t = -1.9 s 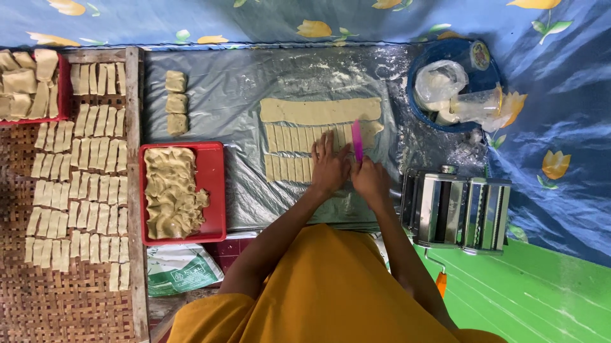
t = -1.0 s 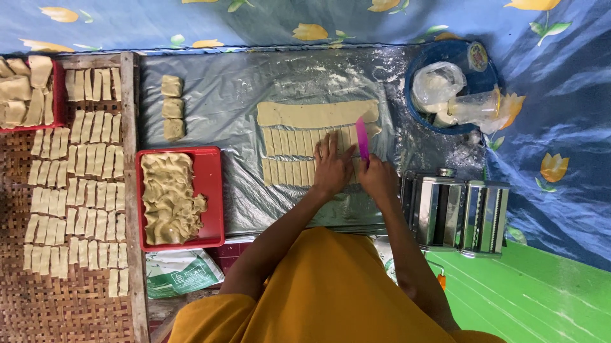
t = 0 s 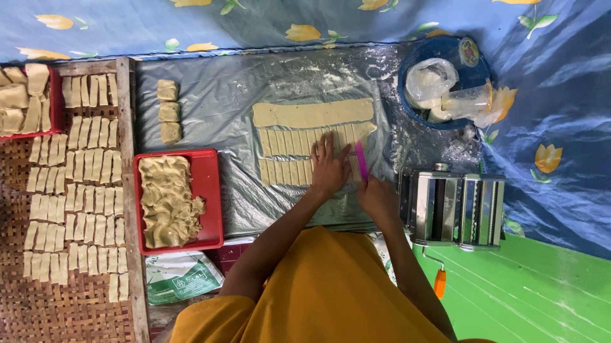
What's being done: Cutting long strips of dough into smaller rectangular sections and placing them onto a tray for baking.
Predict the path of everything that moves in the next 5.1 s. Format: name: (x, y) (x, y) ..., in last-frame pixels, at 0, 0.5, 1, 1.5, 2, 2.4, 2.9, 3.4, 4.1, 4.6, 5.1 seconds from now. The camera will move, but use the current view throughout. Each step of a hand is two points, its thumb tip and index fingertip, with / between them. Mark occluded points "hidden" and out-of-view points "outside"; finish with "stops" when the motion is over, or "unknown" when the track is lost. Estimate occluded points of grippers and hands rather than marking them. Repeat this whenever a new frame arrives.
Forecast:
pink-purple plastic spatula: (362, 162) (360, 148) (364, 163) (372, 156) (367, 144) (365, 143) (370, 152) (374, 166) (375, 140) (394, 158) (395, 166)
left hand: (347, 163)/(349, 147) (348, 164)/(349, 147) (347, 163)/(349, 148) (350, 164)/(352, 148) (354, 165)/(359, 149) (356, 166)/(358, 149) (356, 165)/(355, 148) (354, 162)/(355, 146) (351, 163)/(350, 147) (376, 139)/(377, 130) (378, 122)/(374, 120)
right hand: (362, 182)/(366, 187) (359, 166)/(364, 171) (364, 181)/(370, 182) (372, 175)/(375, 181) (367, 164)/(372, 166) (365, 164)/(372, 167) (369, 173)/(374, 178) (374, 182)/(380, 193) (373, 161)/(377, 165) (382, 178)/(381, 184) (386, 185)/(384, 193)

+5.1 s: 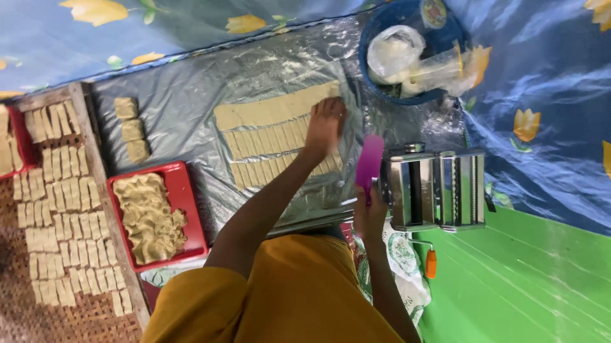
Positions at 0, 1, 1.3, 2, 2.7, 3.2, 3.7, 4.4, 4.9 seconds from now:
pink-purple plastic spatula: (368, 166) (237, 195) (228, 195) (220, 193) (243, 147) (234, 122) (231, 119) (238, 129) (234, 143)
small pointed dough scrap: hidden (158, 208) (168, 205) (176, 202) hidden hidden hidden hidden hidden
left hand: (349, 117)/(345, 114) (170, 207)/(167, 207) (182, 208)/(180, 206) (188, 210)/(185, 210) (180, 208)/(183, 208) (195, 192)/(195, 186) (218, 133)/(223, 122) (236, 124)/(231, 112) (234, 123)/(234, 113)
right hand: (359, 188)/(358, 196) (237, 216)/(239, 222) (227, 217)/(231, 223) (220, 216)/(220, 218) (248, 165)/(254, 164) (238, 139)/(247, 137) (231, 143)/(243, 142) (239, 153)/(252, 155) (235, 160)/(247, 163)

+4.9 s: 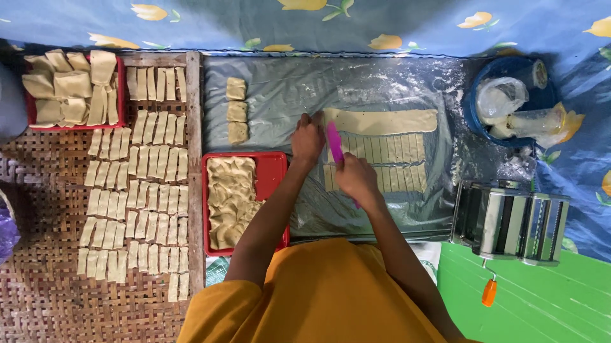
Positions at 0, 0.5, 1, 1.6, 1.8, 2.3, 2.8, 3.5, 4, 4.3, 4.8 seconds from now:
pink-purple plastic spatula: (335, 146) (368, 150) (343, 156) (354, 143) (341, 131) (337, 124) (336, 126) (340, 141) (339, 134) (336, 122) (345, 127)
thin dough scrap: (320, 118) (310, 137) hidden hidden hidden hidden hidden hidden hidden hidden hidden
left hand: (320, 128)/(319, 119) (316, 133)/(313, 130) (250, 196)/(252, 192) (248, 203)/(248, 198) (264, 168)/(267, 159) (320, 138)/(324, 121) (328, 132)/(329, 115) (326, 135)/(328, 115) (325, 134)/(326, 113) (326, 137)/(326, 113) (332, 140)/(335, 118)
right hand: (338, 161)/(341, 166) (373, 171)/(366, 174) (351, 178)/(343, 180) (356, 160)/(355, 162) (342, 148)/(344, 150) (337, 143)/(343, 141) (337, 145)/(342, 145) (340, 160)/(346, 162) (338, 155)/(344, 157) (334, 141)/(342, 144) (347, 145)/(350, 148)

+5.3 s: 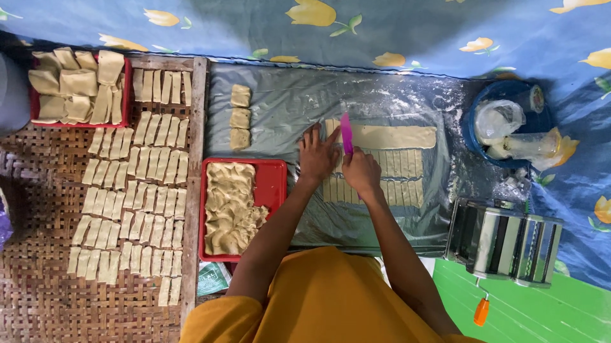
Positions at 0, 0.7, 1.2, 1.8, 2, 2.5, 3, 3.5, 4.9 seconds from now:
pink-purple plastic spatula: (347, 136) (347, 151) (348, 157) (346, 137) (346, 137) (355, 138) (354, 136) (351, 136) (359, 135)
right hand: (348, 155)/(352, 155) (345, 170)/(350, 174) (346, 174)/(353, 179) (344, 156)/(350, 159) (345, 154)/(349, 158) (355, 155)/(357, 156) (352, 156)/(357, 158) (349, 156)/(353, 159) (358, 153)/(360, 158)

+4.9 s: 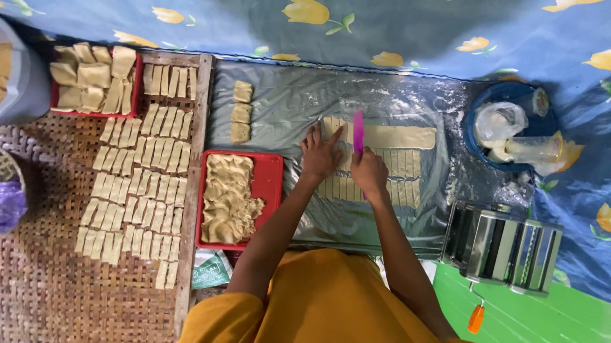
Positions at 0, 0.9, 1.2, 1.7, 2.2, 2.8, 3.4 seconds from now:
pink-purple plastic spatula: (359, 135) (355, 135) (355, 135) (354, 147) (357, 146) (367, 129) (363, 133)
left hand: (340, 153)/(341, 128) (349, 152)/(349, 131) (348, 151)/(348, 130) (348, 148)/(348, 129) (345, 148)/(347, 132) (349, 150)/(351, 132) (351, 151)/(353, 131)
right hand: (356, 153)/(360, 158) (353, 153)/(357, 159) (354, 153)/(357, 158) (352, 168)/(356, 171) (355, 165)/(357, 173) (366, 147)/(365, 155) (362, 151)/(363, 158)

